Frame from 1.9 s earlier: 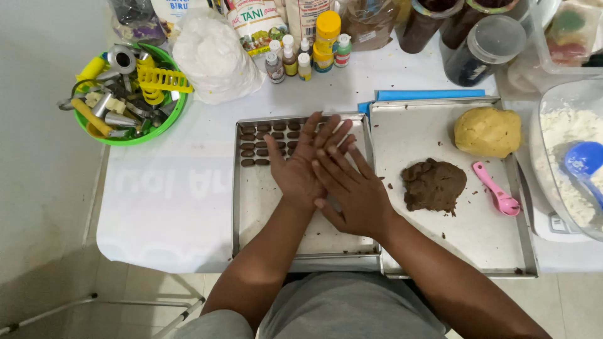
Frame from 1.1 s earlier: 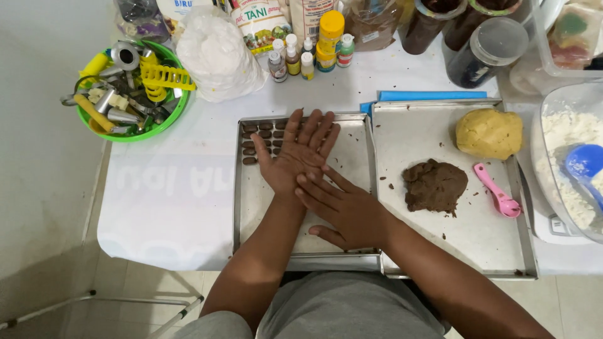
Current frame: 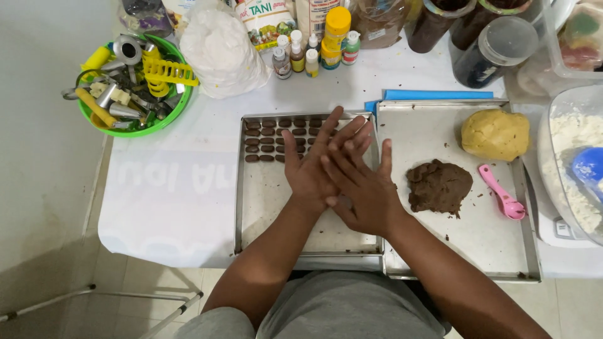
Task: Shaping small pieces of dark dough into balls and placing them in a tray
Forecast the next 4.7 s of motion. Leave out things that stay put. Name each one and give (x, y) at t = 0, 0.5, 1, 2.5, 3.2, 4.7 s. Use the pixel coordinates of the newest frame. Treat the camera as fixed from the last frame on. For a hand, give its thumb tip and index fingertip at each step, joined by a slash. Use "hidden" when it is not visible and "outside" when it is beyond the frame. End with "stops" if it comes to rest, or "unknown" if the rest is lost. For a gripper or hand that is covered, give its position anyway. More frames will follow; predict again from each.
left hand: (283, 135)/(341, 108) (272, 132)/(329, 102) (281, 131)/(342, 106) (277, 132)/(324, 103) (275, 132)/(332, 105) (277, 138)/(338, 107)
right hand: (323, 198)/(322, 156) (328, 202)/(322, 167) (321, 208)/(318, 166) (328, 191)/(324, 154) (337, 193)/(327, 164) (330, 174)/(337, 159)

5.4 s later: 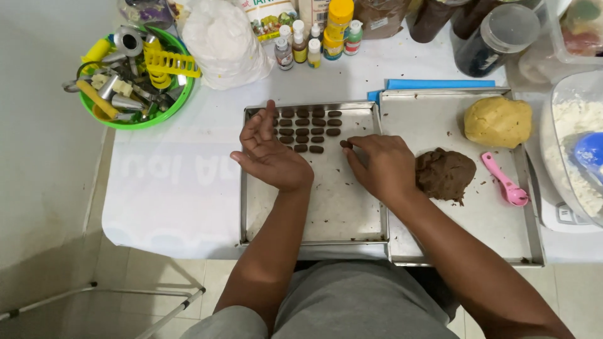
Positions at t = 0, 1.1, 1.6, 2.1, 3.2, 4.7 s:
small dark dough piece: (346, 144) (327, 142) (327, 142) (327, 141) hidden hidden
left hand: (233, 159)/(260, 122) (234, 156)/(263, 131) (235, 156)/(268, 131) (237, 156)/(272, 131) (339, 132)/(342, 132) (351, 139)/(353, 140)
right hand: (348, 149)/(348, 142) (332, 145)/(331, 141) (334, 144)/(332, 141) (326, 152)/(325, 149) (441, 190)/(477, 155) (416, 163)/(422, 156)

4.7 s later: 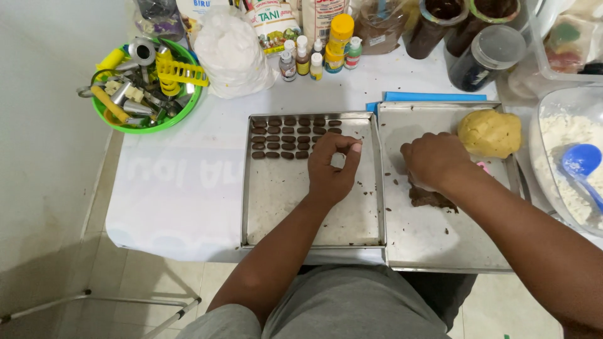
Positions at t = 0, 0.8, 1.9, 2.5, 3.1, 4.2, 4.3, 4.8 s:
left hand: (357, 144)/(359, 145) (357, 145)/(359, 145) (357, 147)/(359, 148) (330, 128)/(357, 119) (331, 125)/(349, 130) (319, 132)/(369, 117) (327, 139)/(371, 118) (292, 125)/(337, 106)
right hand: (417, 171)/(423, 164) (414, 167)/(424, 162) (438, 179)/(440, 174) (378, 170)/(371, 161) (340, 181)/(340, 177) (325, 209)/(315, 170) (329, 196)/(326, 154) (321, 214)/(313, 179)

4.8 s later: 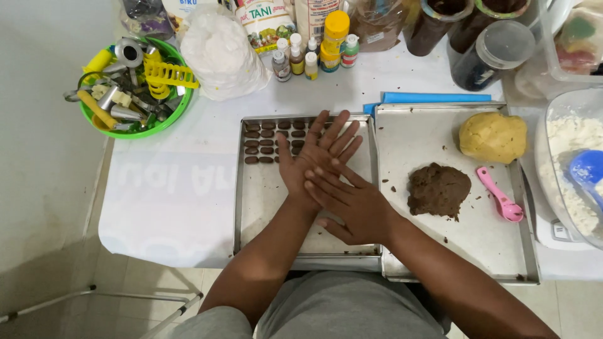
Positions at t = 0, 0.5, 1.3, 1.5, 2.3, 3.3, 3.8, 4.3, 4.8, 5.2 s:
left hand: (281, 129)/(328, 109) (258, 135)/(308, 103) (275, 135)/(327, 108) (263, 140)/(306, 109) (261, 138)/(308, 107) (265, 138)/(320, 106) (294, 129)/(316, 112) (286, 125)/(315, 113) (291, 128)/(344, 113) (269, 128)/(321, 104)
right hand: (312, 222)/(302, 187) (322, 210)/(310, 179) (325, 190)/(322, 153) (321, 200)/(314, 165) (321, 205)/(314, 166) (327, 195)/(327, 154) (326, 203)/(317, 173) (316, 203)/(312, 167) (324, 192)/(325, 151) (325, 190)/(324, 152)

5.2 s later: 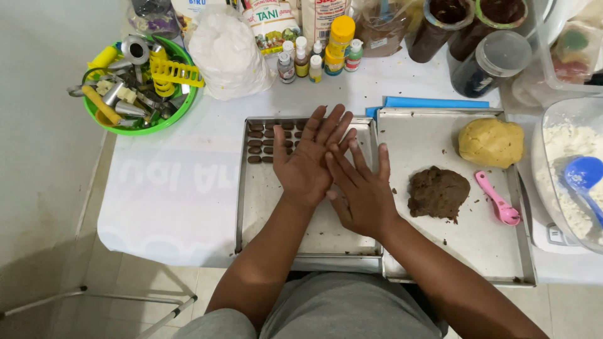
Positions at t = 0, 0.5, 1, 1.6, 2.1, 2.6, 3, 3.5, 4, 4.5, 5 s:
small dark dough piece: (324, 161) hidden hidden hidden hidden (326, 177) (325, 174) (323, 170) (330, 173) (335, 180) (361, 164)
left hand: (273, 129)/(324, 107) (273, 129)/(327, 106) (273, 133)/(328, 106) (286, 130)/(324, 125) (285, 131)/(322, 126) (274, 135)/(324, 114) (274, 136)/(325, 114) (275, 135)/(326, 116) (300, 126)/(354, 119) (312, 128)/(362, 131) (351, 143)/(373, 151)
right hand: (327, 191)/(326, 154) (314, 222)/(308, 180) (321, 199)/(326, 156) (326, 199)/(321, 165) (327, 199)/(320, 169) (321, 207)/(313, 177) (332, 191)/(325, 157) (332, 193)/(331, 157) (341, 178)/(337, 154) (337, 184)/(332, 168) (361, 166)/(363, 148)

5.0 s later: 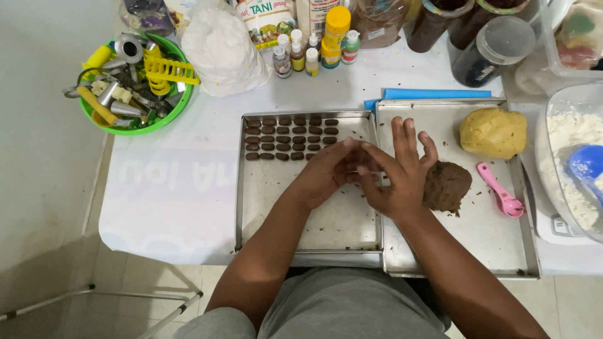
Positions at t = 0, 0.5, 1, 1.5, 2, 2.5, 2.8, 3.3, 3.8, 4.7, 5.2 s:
small dark dough piece: (360, 159) (368, 159) (365, 156) (329, 161) (316, 164) (316, 164) (323, 161) stops
left hand: (348, 138)/(372, 145) (365, 149)/(375, 157) (324, 124)/(359, 122) (236, 130)/(266, 109) (244, 126)/(272, 111) (247, 128)/(274, 114) (248, 127)/(275, 114) (259, 128)/(286, 116) (305, 141)/(321, 140) (325, 160)/(335, 171) (339, 168)/(343, 176)
right hand: (360, 161)/(362, 143) (362, 161)/(370, 143) (360, 160)/(367, 145) (341, 164)/(332, 153) (332, 161)/(328, 158) (337, 163)/(331, 159) (342, 165)/(340, 160) (354, 199)/(357, 201) (428, 219)/(480, 170) (419, 193)/(426, 167) (414, 188)/(420, 174)

